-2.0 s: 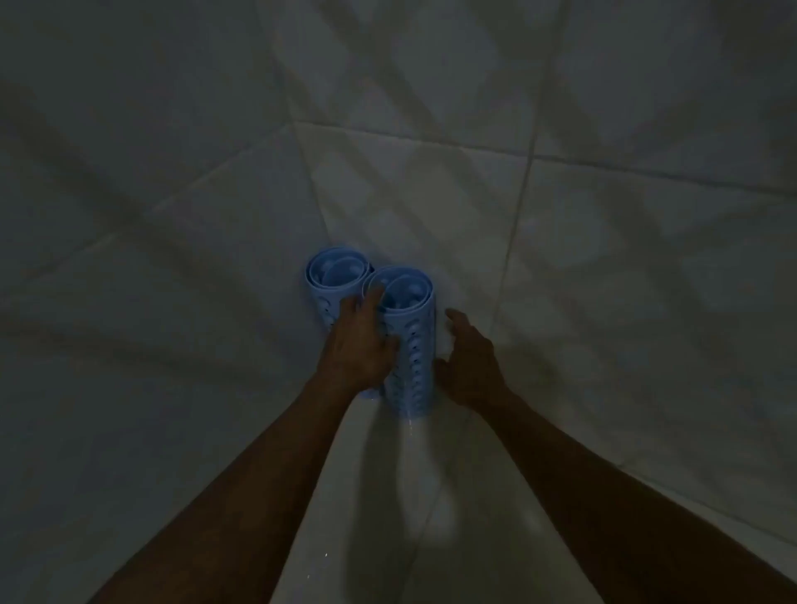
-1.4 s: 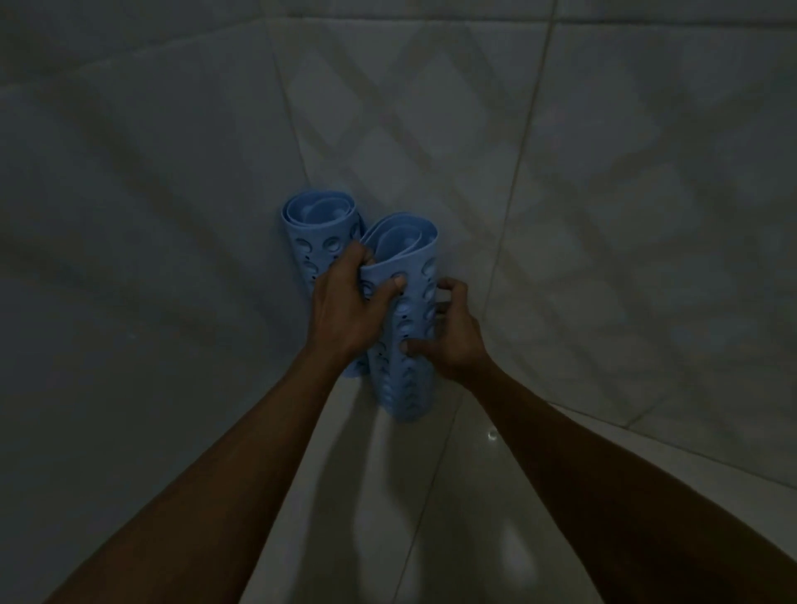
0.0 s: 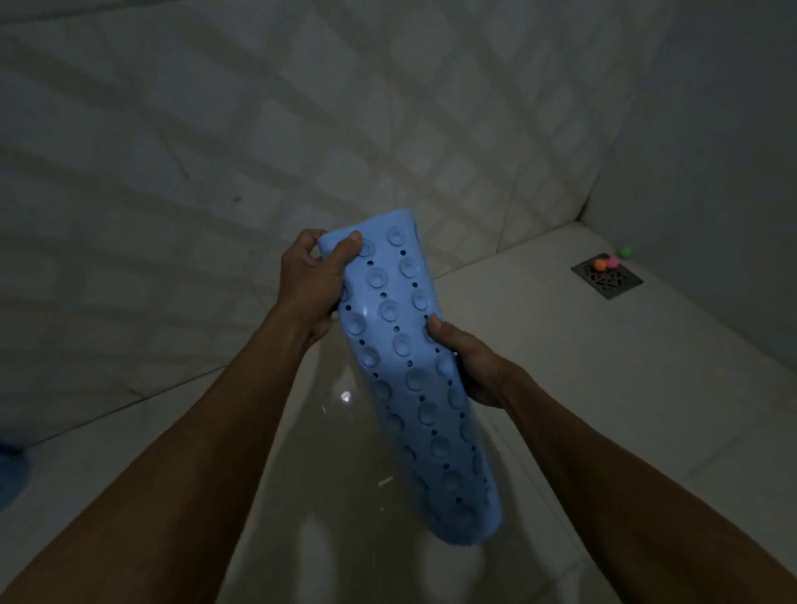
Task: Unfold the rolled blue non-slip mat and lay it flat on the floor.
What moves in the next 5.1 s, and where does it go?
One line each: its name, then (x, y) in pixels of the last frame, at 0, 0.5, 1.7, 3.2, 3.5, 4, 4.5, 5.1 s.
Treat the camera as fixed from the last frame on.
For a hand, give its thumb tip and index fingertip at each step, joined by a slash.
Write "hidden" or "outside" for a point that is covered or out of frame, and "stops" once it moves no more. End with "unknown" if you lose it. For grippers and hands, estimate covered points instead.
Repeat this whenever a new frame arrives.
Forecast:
blue non-slip mat: (411, 371) (464, 366) (489, 394) (436, 433) (430, 442) (410, 450) (403, 454) (391, 455)
left hand: (361, 238)/(343, 246) (431, 318)/(418, 333) (474, 387)/(457, 384) (369, 487)/(377, 494) (338, 486)/(330, 486) (286, 528)/(271, 526) (260, 570)/(234, 557) (210, 581)/(158, 555)
right hand: (420, 319)/(400, 330) (467, 319)/(454, 338) (487, 362)/(489, 361) (363, 434)/(367, 400) (347, 445)/(349, 416) (288, 483)/(293, 459) (270, 504)/(262, 487) (293, 499)/(284, 474)

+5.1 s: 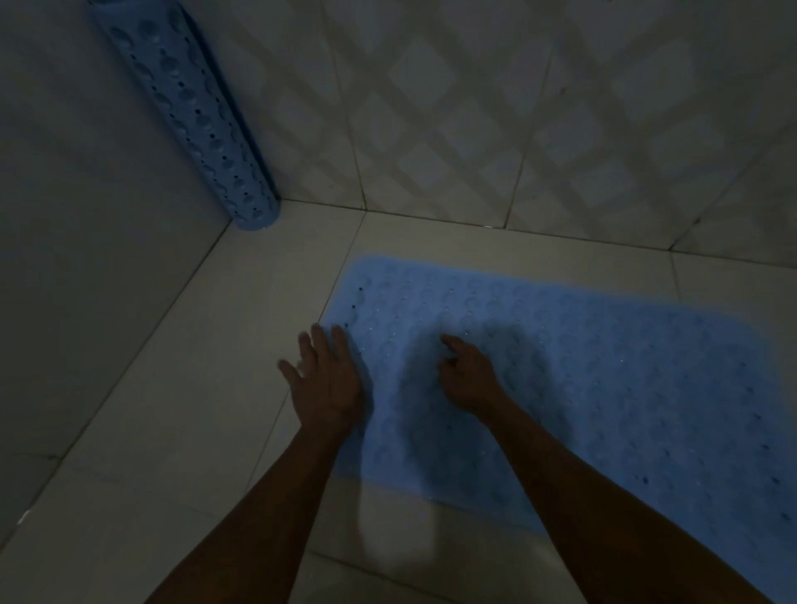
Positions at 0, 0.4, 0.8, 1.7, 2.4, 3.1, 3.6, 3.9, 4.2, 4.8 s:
blue non-slip mat: (567, 399) (563, 398) (558, 406) (572, 405) (552, 402) (520, 392) (498, 390) (491, 393) (490, 393) (486, 409)
left hand: (352, 371)/(331, 322) (416, 310)/(403, 279) (419, 321)/(406, 290) (420, 316)/(405, 284) (411, 388)/(393, 351) (466, 396)/(442, 358) (631, 444)/(612, 396) (628, 444)/(609, 398) (629, 385)/(606, 345) (623, 345)/(611, 309)
right hand: (443, 364)/(444, 338) (450, 325)/(465, 294) (442, 328)/(458, 293) (441, 324)/(456, 290) (436, 411)/(452, 368) (521, 422)/(539, 379) (672, 459)/(700, 421) (669, 459)/(699, 421) (675, 395)/(698, 364) (655, 351)/(672, 319)

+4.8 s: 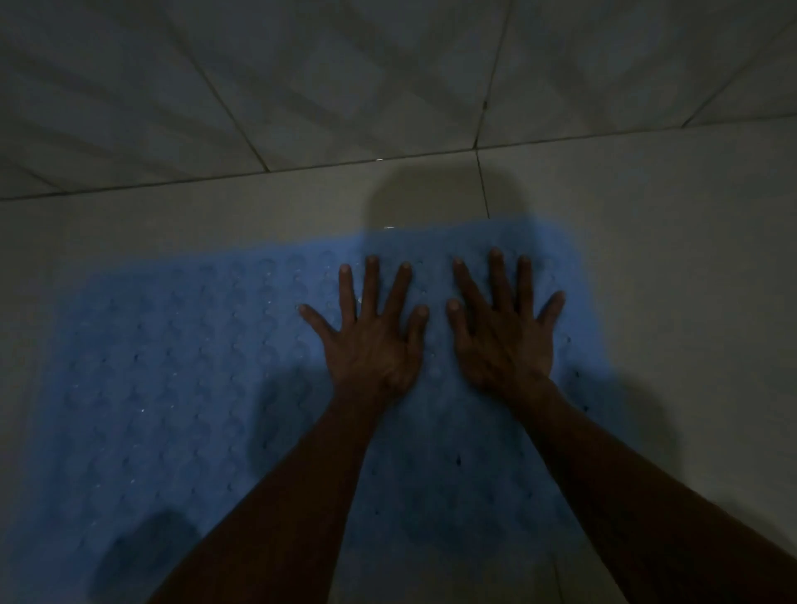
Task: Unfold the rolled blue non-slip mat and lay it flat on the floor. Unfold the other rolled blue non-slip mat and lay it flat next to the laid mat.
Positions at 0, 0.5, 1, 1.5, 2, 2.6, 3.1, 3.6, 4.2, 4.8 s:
left hand: (420, 308)/(401, 262) (422, 307)/(403, 263) (403, 319)/(385, 272) outside/(32, 237) unknown
right hand: (456, 303)/(471, 256) (456, 305)/(465, 260) (450, 308)/(459, 263) (138, 262)/(187, 204) unknown

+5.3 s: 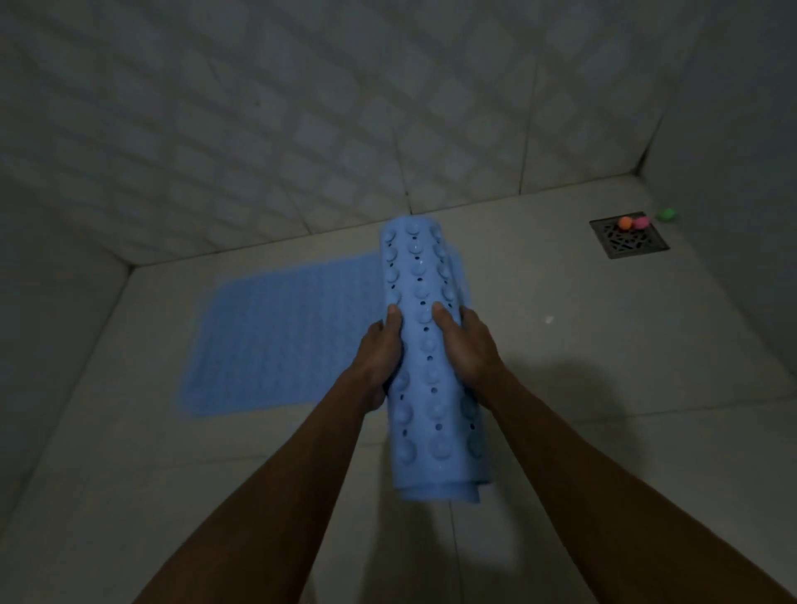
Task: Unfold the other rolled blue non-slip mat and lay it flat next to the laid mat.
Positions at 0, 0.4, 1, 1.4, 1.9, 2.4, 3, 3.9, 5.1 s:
blue non-slip mat: (427, 355) (434, 457) (471, 506) (456, 514) (416, 526) (432, 527) (419, 525) (388, 519) (355, 503)
left hand: (399, 299)/(414, 323) (408, 399)/(424, 413) (448, 463)/(452, 456) (417, 461)/(406, 451) (370, 490)/(374, 481) (384, 495)/(391, 488) (350, 499)/(360, 495) (265, 479)/(282, 486) (180, 489)/(179, 478)
right hand: (432, 300)/(433, 312) (443, 402)/(447, 395) (480, 460)/(480, 451) (460, 461)/(462, 455) (388, 500)/(409, 462) (401, 502)/(421, 465) (394, 497)/(408, 465) (285, 501)/(281, 483) (238, 491)/(235, 469)

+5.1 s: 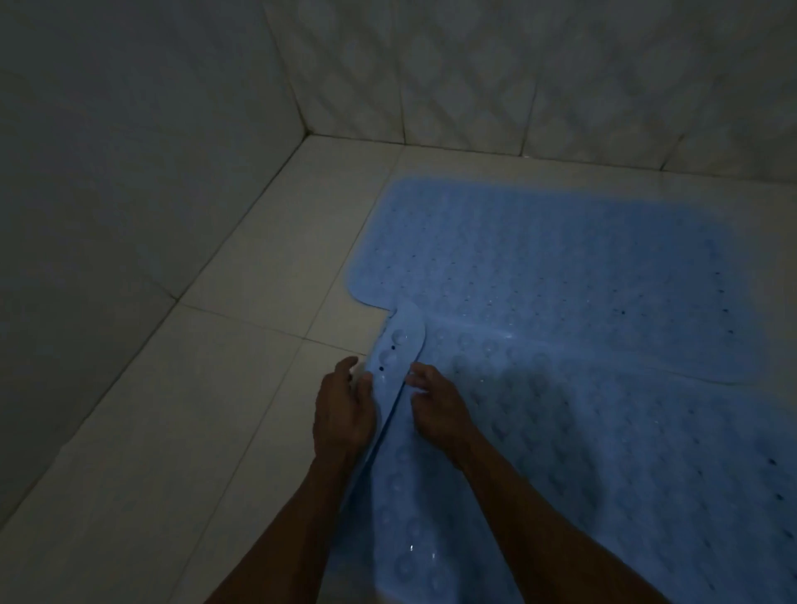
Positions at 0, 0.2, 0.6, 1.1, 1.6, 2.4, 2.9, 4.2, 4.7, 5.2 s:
blue non-slip mat: (573, 479) (553, 468) (530, 458) (537, 462) (534, 451) (523, 444) (508, 436) (529, 482) (510, 482) (515, 478)
left hand: (370, 371)/(357, 359) (376, 380)/(356, 361) (357, 393)/(344, 352) (368, 393)/(347, 360) (361, 390)/(339, 353) (379, 359)/(371, 325) (374, 357)/(370, 325) (391, 475)/(356, 432) (604, 553)/(579, 483) (612, 557)/(582, 482)
right hand: (420, 401)/(413, 375) (418, 389)/(416, 358) (408, 392)/(413, 349) (405, 401)/(413, 358) (400, 391)/(411, 348) (405, 365)/(417, 327) (405, 363)/(417, 327) (440, 497)/(451, 443) (678, 586)/(711, 534) (679, 584)/(712, 535)

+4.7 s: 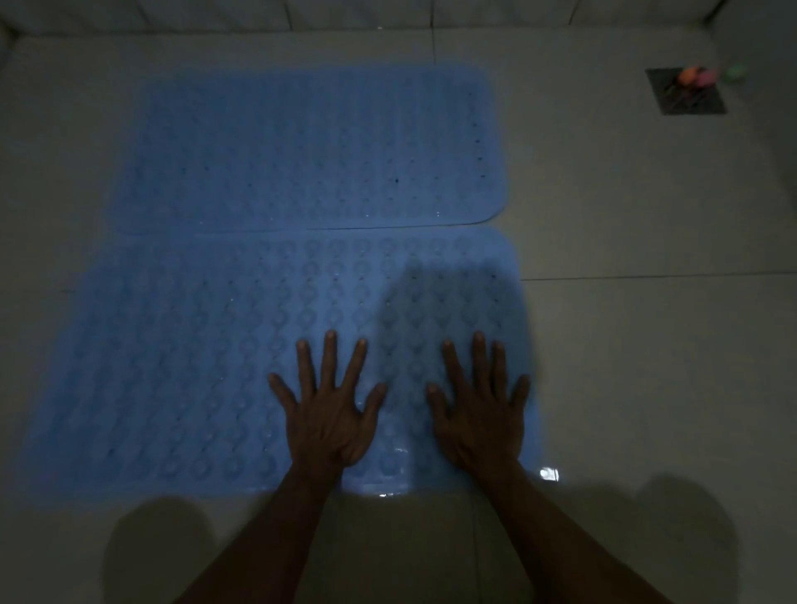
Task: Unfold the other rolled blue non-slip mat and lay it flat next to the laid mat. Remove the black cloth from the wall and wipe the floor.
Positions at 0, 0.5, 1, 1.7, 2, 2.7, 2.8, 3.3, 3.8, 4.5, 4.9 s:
blue non-slip mat: (293, 359) (299, 354) (296, 358) (297, 353) (289, 334) (289, 341) (288, 346) (275, 351) hidden hidden hidden
left hand: (379, 387)/(355, 340) (385, 388)/(357, 339) (388, 385)/(362, 337) (391, 253)/(373, 219) (392, 250)/(372, 218) (390, 247)/(374, 214) (390, 249)/(374, 218) (359, 281)/(346, 244) unknown
right hand: (435, 389)/(456, 344) (437, 388)/(458, 344) (437, 385)/(452, 343) (430, 257)/(449, 224) (430, 253)/(450, 219) (432, 249)/(447, 217) (431, 253)/(447, 221) (416, 267)/(430, 240) unknown

